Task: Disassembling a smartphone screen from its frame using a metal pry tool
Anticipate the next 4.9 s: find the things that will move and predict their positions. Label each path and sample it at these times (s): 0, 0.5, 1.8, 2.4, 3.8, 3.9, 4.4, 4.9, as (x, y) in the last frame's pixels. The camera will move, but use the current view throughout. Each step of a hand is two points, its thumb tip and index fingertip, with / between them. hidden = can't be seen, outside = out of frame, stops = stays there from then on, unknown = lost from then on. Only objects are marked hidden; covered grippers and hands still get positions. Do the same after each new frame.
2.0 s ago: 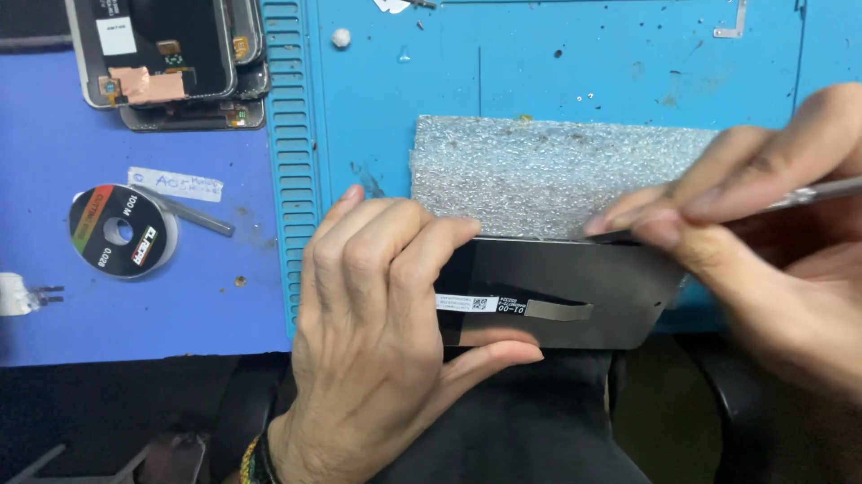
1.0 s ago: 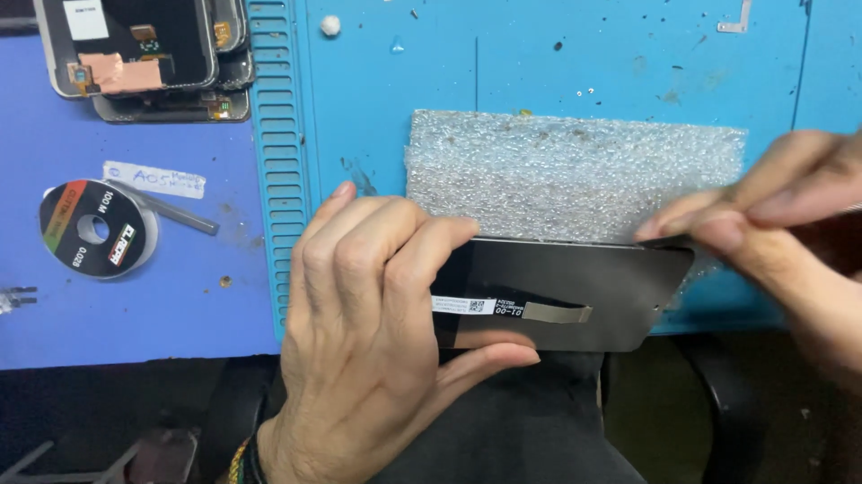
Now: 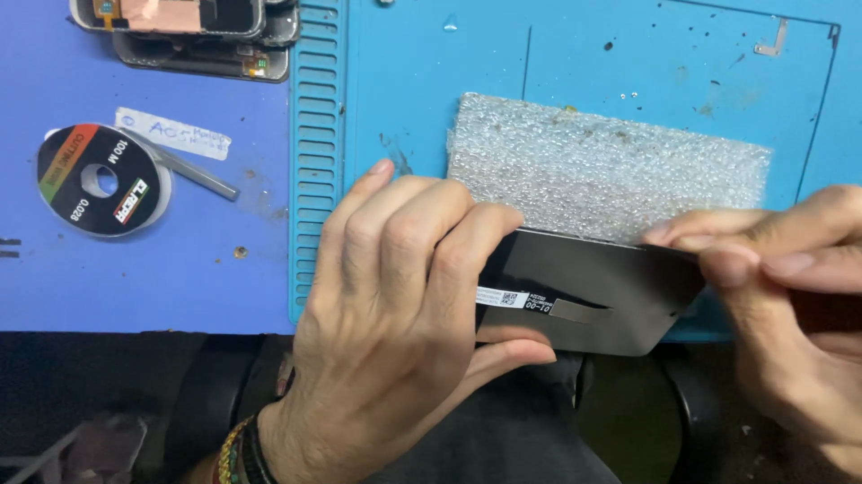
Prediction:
metal pry tool: (754, 269) (738, 274) (739, 275) (753, 275) (736, 279) (795, 296) (770, 290) (760, 288)
left hand: (570, 361)/(502, 209) (566, 363)/(496, 211) (571, 366)/(497, 210) (584, 361)/(498, 211) (585, 365)/(494, 212) (586, 362)/(493, 215) (580, 378)/(492, 217) (577, 381)/(491, 220)
right hand: (717, 234)/(708, 270) (701, 232)/(693, 267) (692, 232)/(670, 268) (702, 227)/(683, 265) (670, 225)/(665, 270) (642, 221)/(647, 268) (655, 219)/(645, 264) (637, 216)/(644, 270)

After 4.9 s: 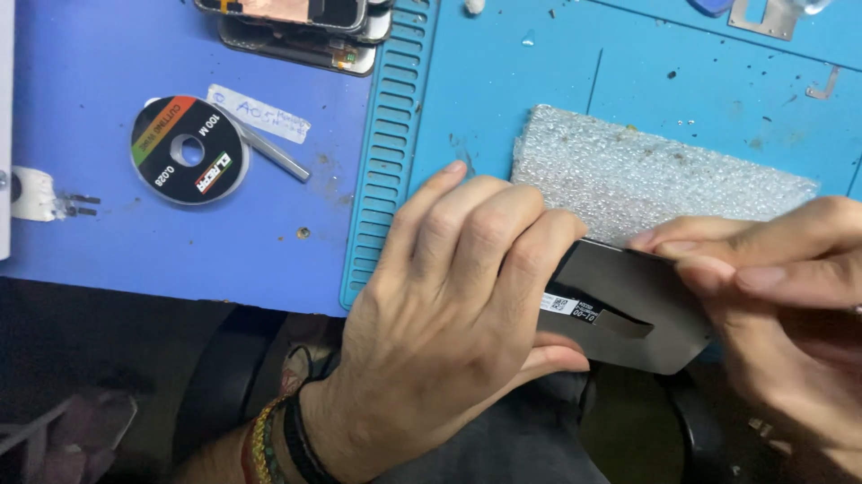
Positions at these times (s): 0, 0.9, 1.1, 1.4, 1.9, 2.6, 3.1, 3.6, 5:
metal pry tool: (808, 308) (809, 290) (799, 287) (793, 280) (820, 243) (851, 217) outside (851, 209) (809, 210)
left hand: (621, 383)/(561, 220) (590, 388)/(558, 220) (590, 391)/(560, 219) (601, 387)/(560, 217) (618, 380)/(563, 220) (619, 386)/(568, 221) (614, 383)/(573, 221) (596, 387)/(569, 223) (590, 390)/(563, 222)
right hand: (689, 232)/(690, 284) (678, 226)/(673, 283) (691, 233)/(698, 276) (686, 225)/(691, 262) (696, 222)/(749, 230) (733, 202)/(757, 224) (720, 225)/(786, 226) (698, 212)/(760, 207) (692, 223)/(716, 247)

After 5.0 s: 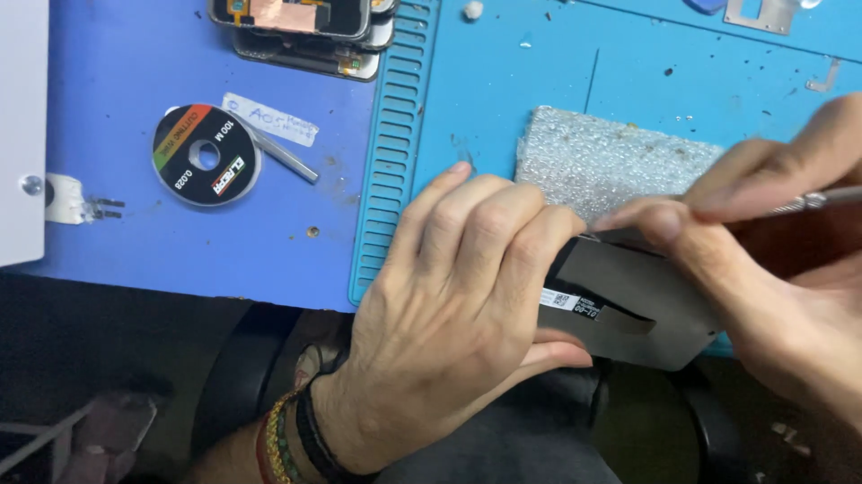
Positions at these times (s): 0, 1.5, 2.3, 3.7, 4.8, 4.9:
smartphone screen with flex cable: (586, 296) (607, 316) (586, 294) (566, 281) (565, 288) (566, 289)
metal pry tool: (808, 203) outside outside (817, 198) (778, 170) (789, 183)
left hand: (596, 384)/(564, 218) (659, 418)/(571, 189) (647, 376)/(524, 199) (619, 366)/(519, 199) stops
right hand: (693, 218)/(718, 242) (688, 228)/(727, 242) (712, 232)/(767, 238) (688, 202)/(734, 226) (639, 196)/(682, 222) (639, 196)/(667, 231)

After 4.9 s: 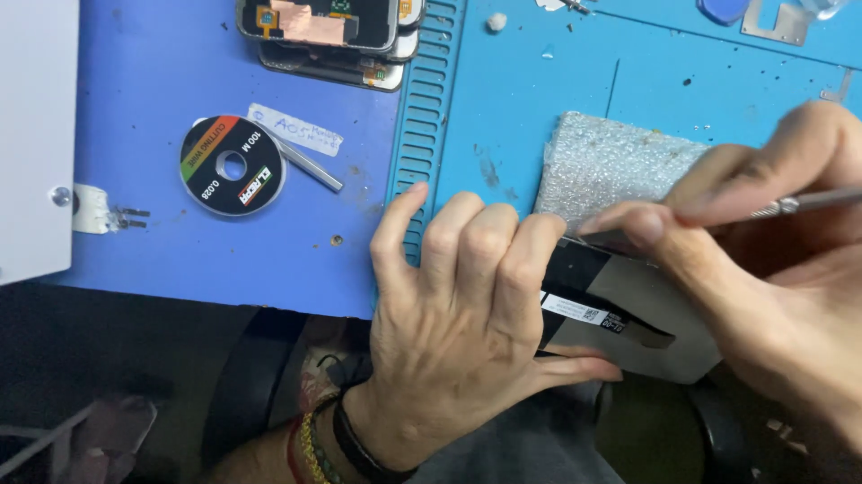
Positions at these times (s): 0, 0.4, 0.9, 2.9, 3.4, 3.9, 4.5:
metal pry tool: (801, 203) (802, 238) (812, 240) hidden hidden (792, 199) (791, 199)
left hand: (643, 377)/(544, 216) (637, 380)/(542, 218) (644, 386)/(544, 218) (624, 369)/(547, 212) (649, 373)/(544, 220) (650, 370)/(543, 219) (656, 371)/(551, 225)

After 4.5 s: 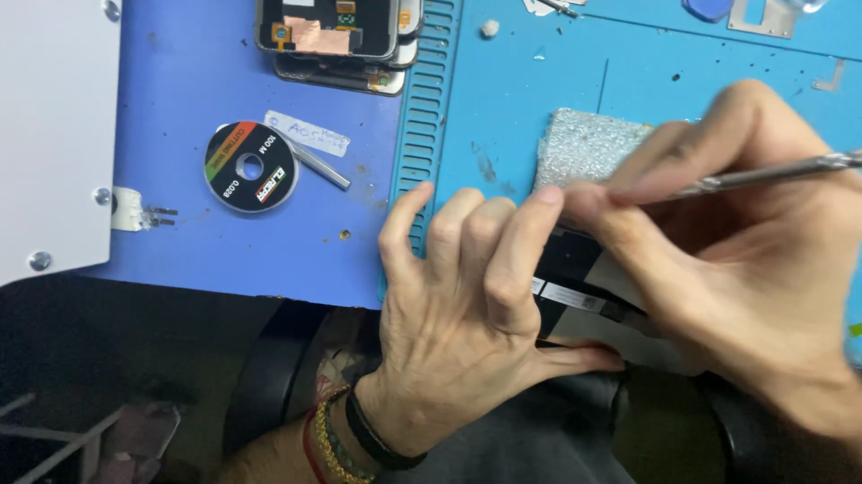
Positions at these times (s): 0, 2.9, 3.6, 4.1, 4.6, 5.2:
smartphone screen with flex cable: (589, 290) (573, 288) (588, 286) (605, 295) (586, 300) (776, 384)
metal pry tool: (754, 176) hidden hidden outside (855, 310) outside
left hand: (646, 351)/(534, 210) (632, 355)/(515, 209) (643, 360)/(529, 202) (648, 367)/(539, 194) (606, 368)/(536, 197) outside

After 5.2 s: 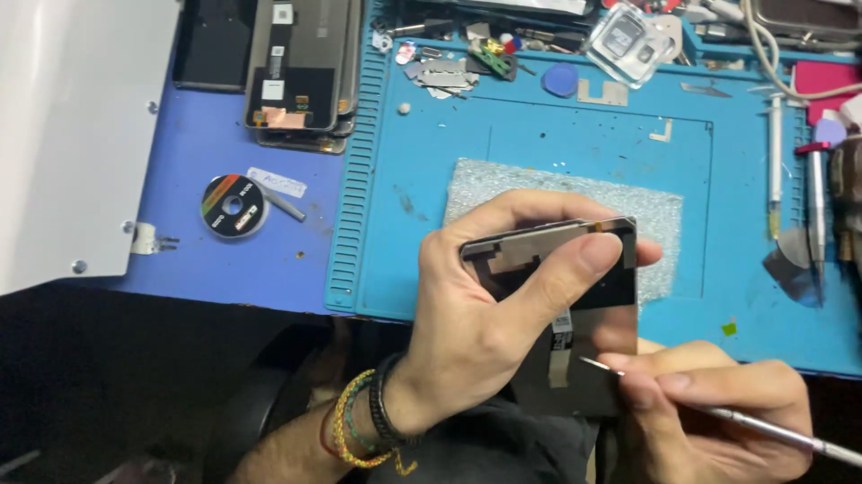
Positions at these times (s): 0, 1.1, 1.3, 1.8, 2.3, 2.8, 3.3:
smartphone screen with flex cable: (555, 320) (588, 311) (589, 316) (584, 318) (580, 326) (588, 343) (537, 305)
metal pry tool: (748, 422) (751, 315) (743, 343) (768, 234) (726, 230) outside outside
left hand: (607, 246)/(617, 231) (623, 255)/(616, 246) (631, 256)/(620, 250) (628, 259)/(620, 250) (634, 282)/(617, 274) (636, 276)/(622, 265) (663, 294)/(652, 246)
right hand: (633, 367)/(673, 386) (718, 275)/(766, 275) (712, 301)/(725, 277) (719, 257)/(700, 245) (663, 274)/(653, 291) (798, 295)/(831, 362) outside

